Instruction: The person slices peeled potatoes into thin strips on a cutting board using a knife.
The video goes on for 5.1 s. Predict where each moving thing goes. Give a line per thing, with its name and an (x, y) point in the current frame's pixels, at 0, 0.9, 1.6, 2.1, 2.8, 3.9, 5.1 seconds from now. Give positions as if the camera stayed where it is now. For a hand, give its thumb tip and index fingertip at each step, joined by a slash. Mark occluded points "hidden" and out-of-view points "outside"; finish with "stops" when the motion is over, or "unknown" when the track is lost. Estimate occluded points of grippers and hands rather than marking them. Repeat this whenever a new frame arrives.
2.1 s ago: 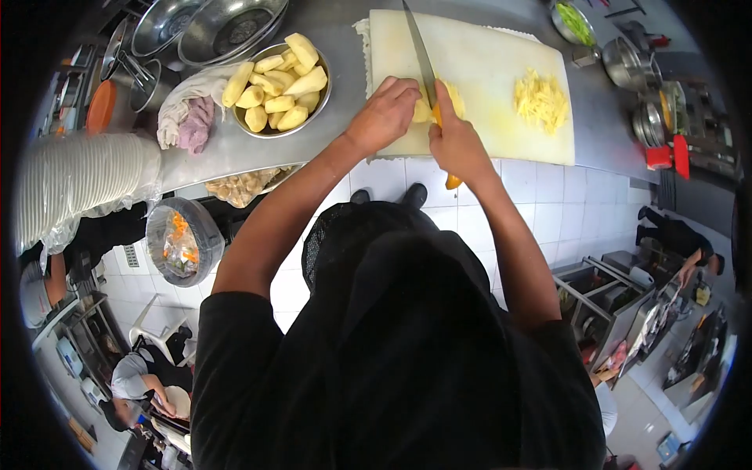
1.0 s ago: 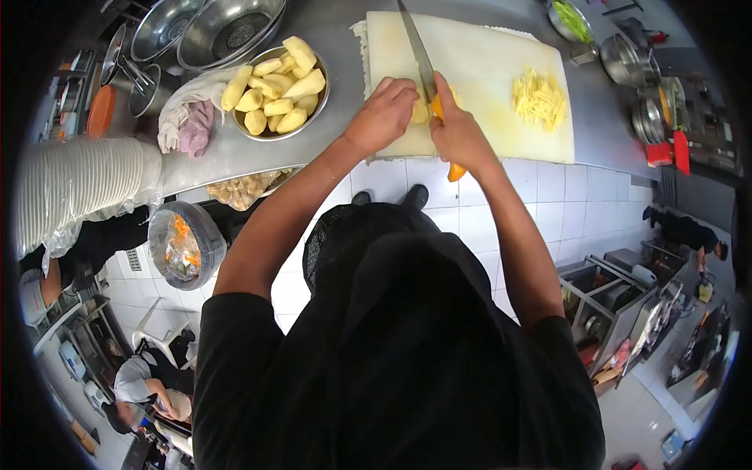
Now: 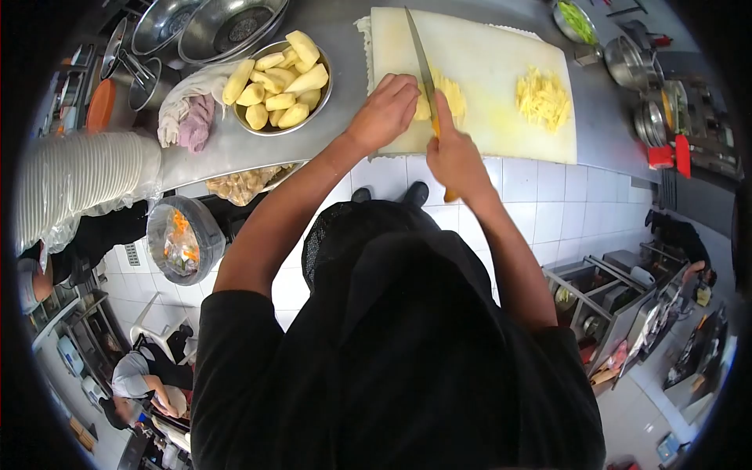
knife with orange handle: (431, 100) (433, 74) (453, 82) (451, 85) (439, 124) (439, 108) (430, 110)
left hand: (414, 99)/(417, 93) (416, 100)/(418, 93) (441, 150)/(438, 140) (428, 129)/(434, 123) (404, 110)/(418, 99) stops
right hand: (438, 141)/(444, 92) (442, 110)/(444, 64) (465, 114)/(456, 65) (462, 114)/(457, 68) (444, 169)/(453, 117) (448, 147)/(449, 96) (438, 159)/(443, 106)

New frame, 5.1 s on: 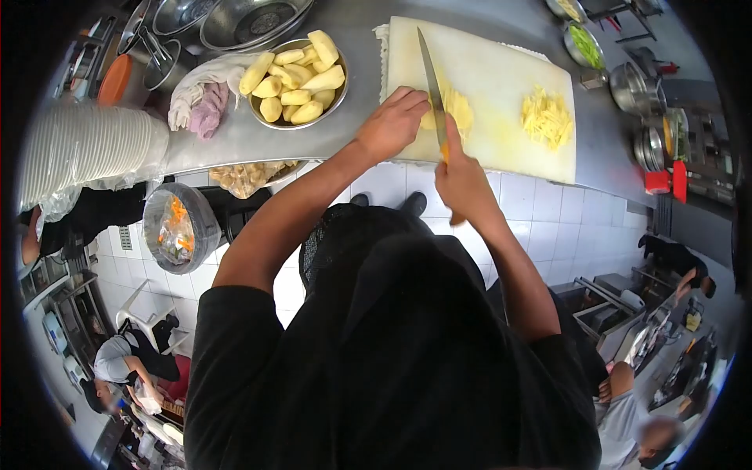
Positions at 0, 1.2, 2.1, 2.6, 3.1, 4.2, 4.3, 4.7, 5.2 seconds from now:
knife with orange handle: (439, 120) (448, 134) (445, 117) (437, 95) (435, 113) (441, 120) (437, 122) (433, 108) (439, 134)
right hand: (443, 168)/(452, 118) (450, 179)/(459, 127) (451, 156)/(454, 106) (445, 135)/(450, 90) (439, 159)/(447, 108) (447, 162)/(451, 109) (445, 165)/(450, 112) (435, 148)/(444, 99) (441, 182)/(452, 128)

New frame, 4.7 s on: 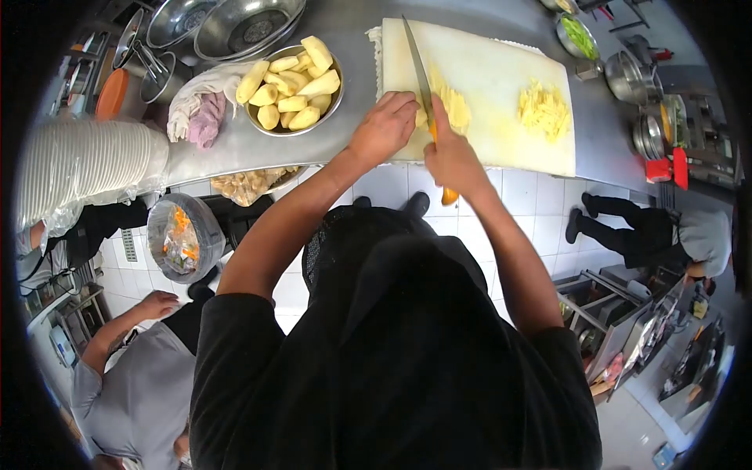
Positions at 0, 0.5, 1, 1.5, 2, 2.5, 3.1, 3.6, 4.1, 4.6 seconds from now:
knife with orange handle: (429, 108) (436, 134) (437, 134) (438, 134) (437, 130) (425, 109) (429, 111) (436, 116) (425, 110) (427, 104)
left hand: (413, 114)/(418, 105) (413, 114)/(416, 105) (413, 113)/(415, 107) (413, 113)/(415, 108) (411, 114)/(414, 108) (402, 112)/(406, 104) (402, 111)/(403, 105) (407, 115)/(407, 107) stops
right hand: (434, 148)/(440, 98) (441, 181)/(449, 127) (439, 174)/(447, 123) (440, 170)/(448, 117) (441, 168)/(447, 118) (425, 162)/(435, 104) (418, 167)/(438, 110) (434, 165)/(447, 114) (426, 155)/(436, 108) (430, 146)/(437, 99)

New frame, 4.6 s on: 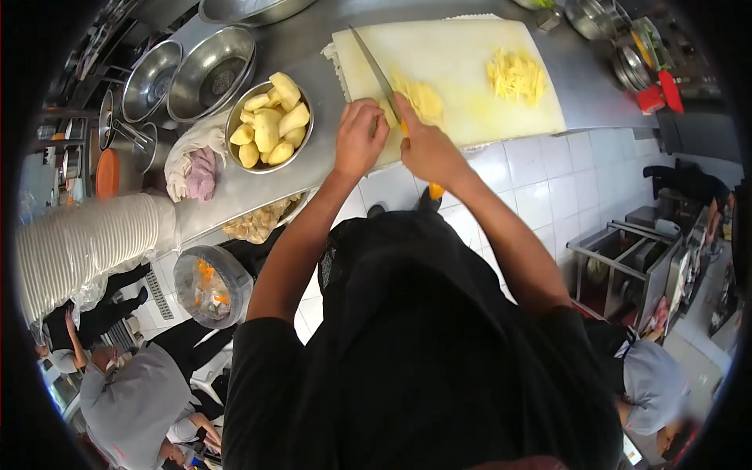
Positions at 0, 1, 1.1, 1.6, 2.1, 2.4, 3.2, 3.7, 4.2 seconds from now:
knife with orange handle: (394, 103) (393, 114) (389, 112) (390, 118) (386, 110) (383, 105) (383, 102) (388, 130) (387, 121)
right hand: (409, 142)/(402, 95) (406, 150)/(400, 99) (403, 147)/(397, 98) (399, 156)/(398, 103) (399, 148)/(396, 97) (395, 142)/(392, 94) (397, 134)/(394, 87) (399, 170)/(400, 117) (399, 156)/(394, 104)

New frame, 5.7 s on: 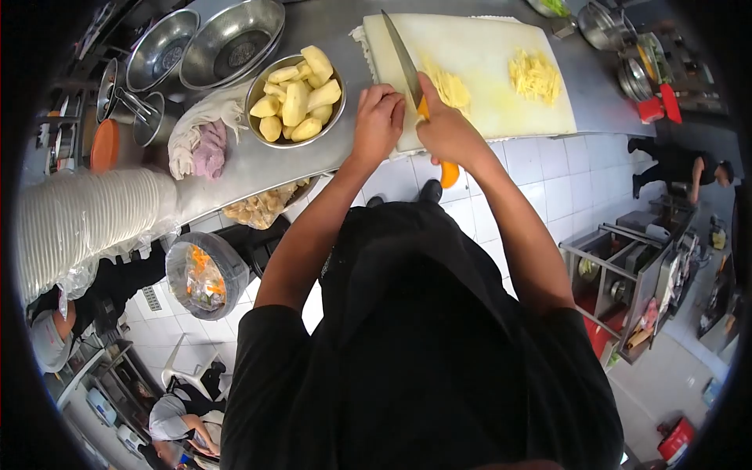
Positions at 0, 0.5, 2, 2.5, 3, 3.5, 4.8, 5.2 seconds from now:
knife with orange handle: (417, 94) (411, 93) (420, 95) (449, 89) (441, 104) (447, 121) (554, 83) (546, 92)
bunch of potato slices and strips: (447, 89) (445, 90) (447, 87) (443, 94) (460, 95) (457, 90) (541, 88) (544, 82)
left hand: (402, 103)/(404, 97) (402, 103)/(403, 98) (400, 104)/(398, 99) (423, 92)/(417, 84) (466, 63)/(460, 58) (389, 118)/(383, 116) (554, 89)/(550, 78) (568, 70)/(565, 64)
right hand: (428, 127)/(426, 80) (421, 128)/(421, 80) (428, 126)/(430, 81) (470, 144)/(479, 125) (458, 157)/(468, 136) (452, 162)/(456, 127) (560, 129)/(569, 115) (552, 128)/(559, 118)

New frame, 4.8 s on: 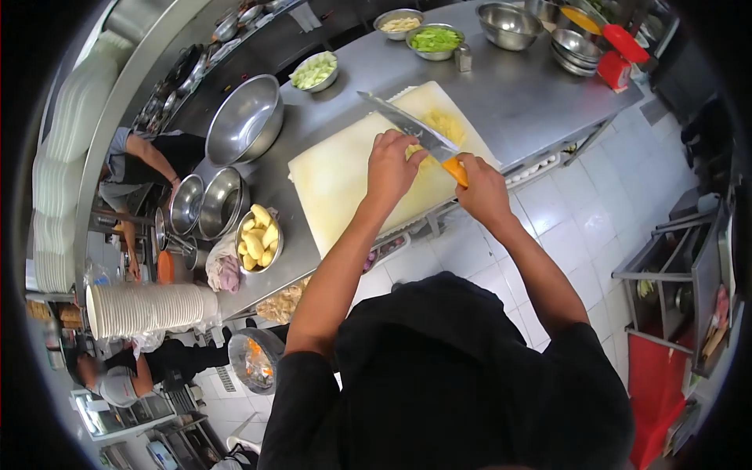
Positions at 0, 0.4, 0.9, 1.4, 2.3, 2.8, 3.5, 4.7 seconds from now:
knife with orange handle: (428, 140) (426, 153) (432, 148) (451, 155) (451, 154) (453, 148) (485, 143) (414, 166)
bunch of potato slices and strips: (417, 154) (426, 143) (417, 156) (416, 147) (420, 152) (436, 142) (439, 135) (413, 151)
left hand: (423, 149)/(414, 141) (440, 114)/(435, 111) (423, 138)/(419, 135) (388, 109)/(384, 102) (414, 129)/(410, 124) (442, 137)/(441, 131) (451, 134)/(451, 123) (350, 216)/(346, 216)
right hand: (461, 180)/(462, 159) (454, 184)/(453, 170) (467, 189)/(468, 178) (486, 203)/(487, 191) (483, 207)/(487, 193) (478, 198)/(482, 181) (493, 175)/(491, 154) (440, 202)/(433, 177)

